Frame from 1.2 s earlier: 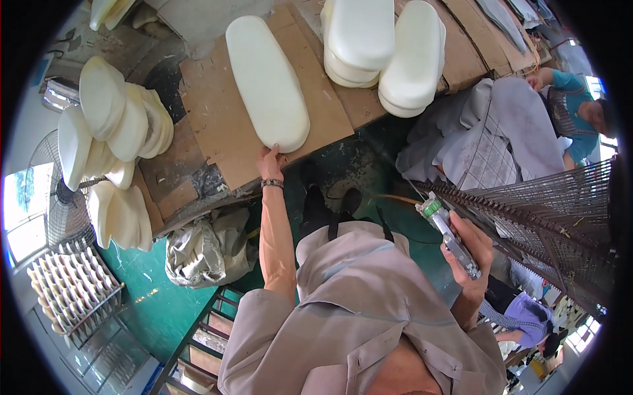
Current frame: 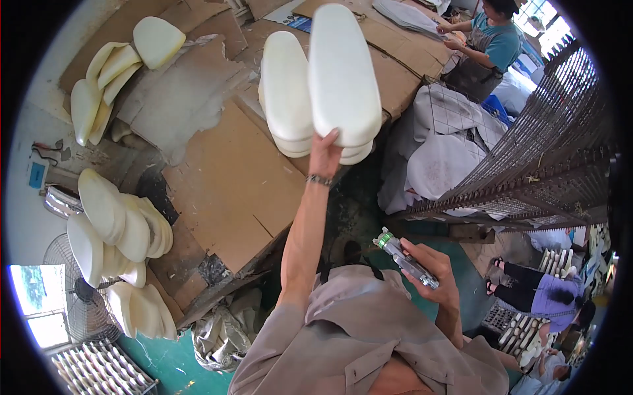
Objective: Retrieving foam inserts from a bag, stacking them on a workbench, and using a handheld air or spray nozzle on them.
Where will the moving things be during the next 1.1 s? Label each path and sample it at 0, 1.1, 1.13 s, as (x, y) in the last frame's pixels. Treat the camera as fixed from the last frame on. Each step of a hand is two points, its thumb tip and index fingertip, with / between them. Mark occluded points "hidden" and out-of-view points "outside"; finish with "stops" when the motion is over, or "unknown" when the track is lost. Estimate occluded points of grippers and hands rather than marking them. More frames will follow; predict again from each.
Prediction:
long oval white foam insert: (344, 75) (309, 110) (309, 110)
metal spray nozzle with hose: (405, 259) (263, 166) (262, 159)
left hand: (337, 131)/(327, 113) (267, 313)/(272, 310) (260, 311)/(266, 308)
right hand: (406, 271)/(404, 240) (269, 176)/(262, 154) (264, 167)/(257, 144)

